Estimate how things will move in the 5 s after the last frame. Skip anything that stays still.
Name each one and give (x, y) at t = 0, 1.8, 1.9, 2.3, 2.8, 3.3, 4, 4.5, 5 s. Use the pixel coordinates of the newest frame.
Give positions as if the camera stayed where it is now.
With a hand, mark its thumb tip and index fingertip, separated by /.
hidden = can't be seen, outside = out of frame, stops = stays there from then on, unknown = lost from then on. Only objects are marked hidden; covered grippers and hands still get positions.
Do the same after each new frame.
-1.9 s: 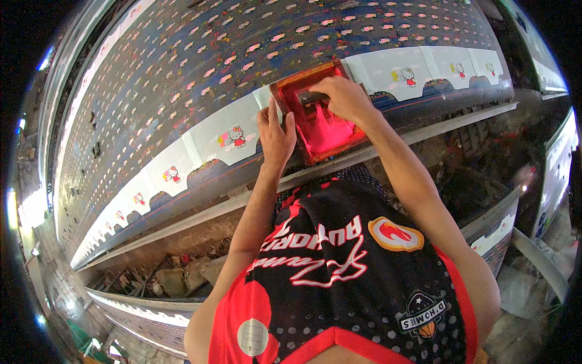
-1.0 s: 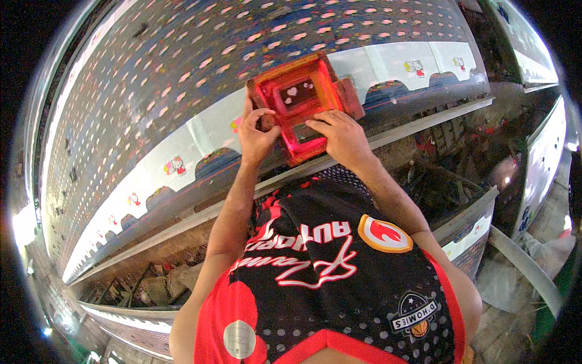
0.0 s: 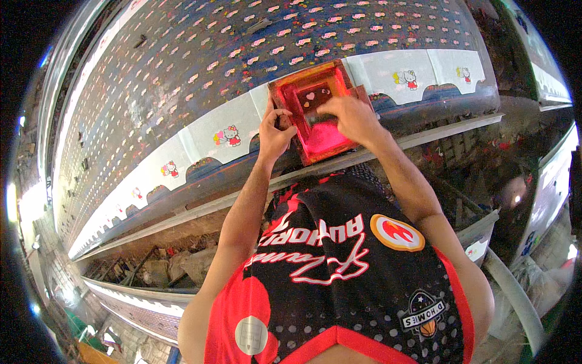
red ink-stained wooden screen-printing frame: (316, 111) (398, 92) (398, 90) (397, 90) (403, 90) (434, 81) (456, 80) stops
small dark squeegee: (322, 116) (408, 113) (408, 114) (399, 69) (410, 110) (441, 104) (465, 100) (464, 91) (463, 99)
left hand: (292, 126)/(289, 116) (371, 106)/(369, 92) (371, 101)/(370, 89) (375, 99)/(374, 88) (381, 100)/(379, 87) (415, 95)/(413, 80) (436, 88)/(435, 77) stops
right hand: (336, 116)/(320, 108) (420, 118)/(409, 103) (419, 120)/(409, 107) (412, 74)/(398, 66) (424, 113)/(410, 102) (452, 110)/(443, 97) (472, 106)/(465, 94) (470, 94)/(462, 85) (469, 102)/(462, 92)

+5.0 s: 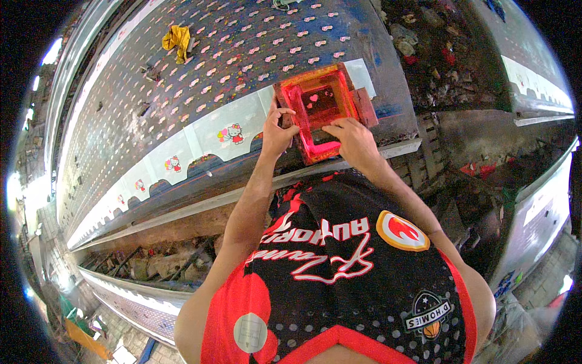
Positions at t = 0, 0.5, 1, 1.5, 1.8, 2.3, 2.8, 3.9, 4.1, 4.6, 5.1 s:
red ink-stained wooden screen-printing frame: (322, 112) (284, 124) (224, 162) (255, 168) (320, 190) (381, 266) (393, 287) (372, 296) stops
small dark squeegee: (326, 135) (291, 154) (234, 189) (251, 194) (299, 217) (357, 274) (377, 289) (373, 292) stops
left hand: (296, 127)/(292, 114) (259, 145)/(253, 131) (212, 187)/(201, 171) (232, 174)/(230, 160) (284, 178)/(292, 168) (369, 241)/(381, 242) (398, 265)/(407, 273) (385, 285)/(385, 289) stops
right hand: (338, 136)/(325, 125) (310, 155)/(294, 144) (247, 187)/(237, 180) (266, 205)/(257, 191) (309, 232)/(309, 220) (346, 280)/(363, 279) (364, 292)/(378, 293) (363, 293)/(371, 295) stops

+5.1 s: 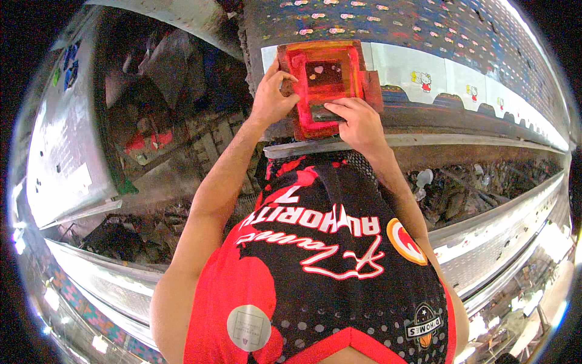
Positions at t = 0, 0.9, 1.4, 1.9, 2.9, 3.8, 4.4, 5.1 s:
red ink-stained wooden screen-printing frame: (325, 87) (326, 86) (327, 85) (326, 86) (370, 102) (358, 97) (261, 79) (320, 85)
small dark squeegee: (327, 113) (325, 112) (326, 111) (329, 126) (370, 165) (361, 157) (279, 120) (328, 122)
left hand: (295, 94)/(293, 79) (303, 76)/(320, 67) (303, 79)/(318, 68) (298, 87)/(302, 62) (311, 101)/(315, 87) (305, 102)/(308, 87) (224, 99)/(222, 85) (289, 90)/(290, 76)
right hand: (342, 119)/(328, 104) (340, 118)/(325, 103) (339, 117)/(326, 102) (335, 132)/(330, 114) (403, 104)/(383, 86) (387, 96)/(371, 81) (377, 124)/(380, 108) (336, 143)/(326, 121)

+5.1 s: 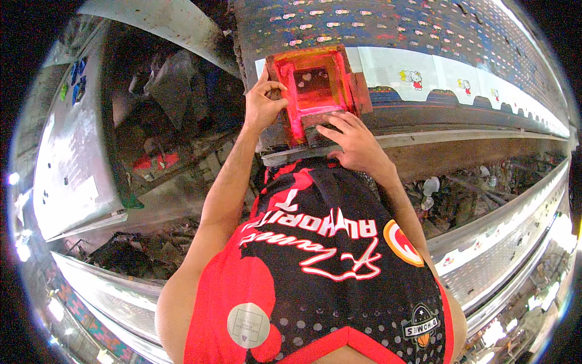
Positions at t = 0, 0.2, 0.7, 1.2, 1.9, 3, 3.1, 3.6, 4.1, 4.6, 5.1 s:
red ink-stained wooden screen-printing frame: (314, 94) (317, 93) (317, 94) (317, 94) (317, 93) (316, 92) (318, 91) (404, 89) (400, 89) (394, 90) (406, 90)
small dark squeegee: (323, 127) (324, 127) (321, 120) (319, 114) (318, 108) (316, 113) (320, 112) (407, 110) (405, 112) (403, 77) (410, 108)
left hand: (285, 101)/(285, 88) (286, 101)/(286, 89) (287, 102)/(286, 91) (289, 102)/(287, 90) (288, 99)/(285, 87) (285, 100)/(280, 88) (286, 100)/(283, 87) (379, 94)/(379, 81) (370, 94)/(370, 82) (369, 92)/(368, 82) (383, 92)/(378, 81)
right hand: (332, 148)/(320, 127) (335, 140)/(320, 124) (337, 125)/(324, 110) (337, 117)/(322, 106) (331, 109)/(320, 99) (330, 119)/(317, 105) (337, 119)/(323, 104) (418, 119)/(410, 103) (414, 122)/(408, 105) (412, 85)/(404, 73) (419, 116)/(411, 99)

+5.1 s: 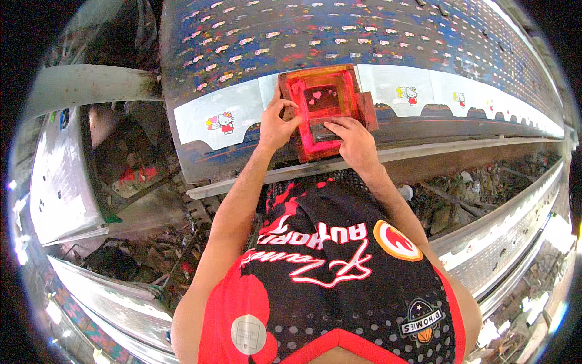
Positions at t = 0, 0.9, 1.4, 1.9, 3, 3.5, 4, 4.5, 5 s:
red ink-stained wooden screen-printing frame: (324, 111) (401, 104) (401, 104) (403, 107) (456, 107) (452, 106) (453, 107) (460, 106) (487, 110)
small dark squeegee: (327, 131) (404, 125) (406, 128) (401, 90) (458, 125) (457, 126) (454, 98) (461, 125) (488, 125)
left hand: (299, 117)/(293, 106) (378, 109)/(378, 98) (377, 109)/(376, 98) (383, 108)/(380, 98) (439, 109)/(440, 100) (434, 108)/(434, 98) (441, 108)/(440, 99) (446, 108)/(448, 101) (475, 110)/(476, 103)
right hand: (340, 137)/(328, 121) (413, 134)/(407, 117) (417, 133)/(408, 120) (414, 97)/(403, 83) (463, 133)/(461, 120) (464, 129)/(459, 118) (462, 105)/(456, 93) (468, 132)/(465, 119) (491, 132)/(490, 121)

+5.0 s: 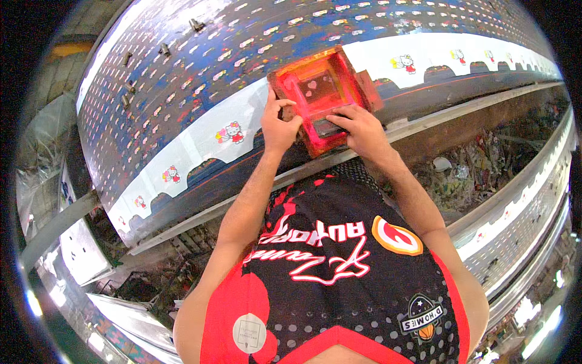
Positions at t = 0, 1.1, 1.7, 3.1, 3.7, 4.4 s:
red ink-stained wooden screen-printing frame: (322, 100) (326, 100) (332, 95) (396, 76) (402, 76) (446, 66)
small dark squeegee: (329, 126) (314, 78) (338, 115) (390, 54) (408, 93) (452, 85)
left hand: (294, 115)/(290, 103) (302, 113)/(297, 100) (308, 109)/(304, 98) (374, 85)/(369, 72) (381, 83)/(375, 74) (431, 74)/(430, 64)
right hand: (347, 130)/(329, 117) (331, 82)/(315, 72) (358, 119)/(340, 106) (401, 60)/(390, 52) (425, 99)/(409, 85) (462, 89)/(453, 77)

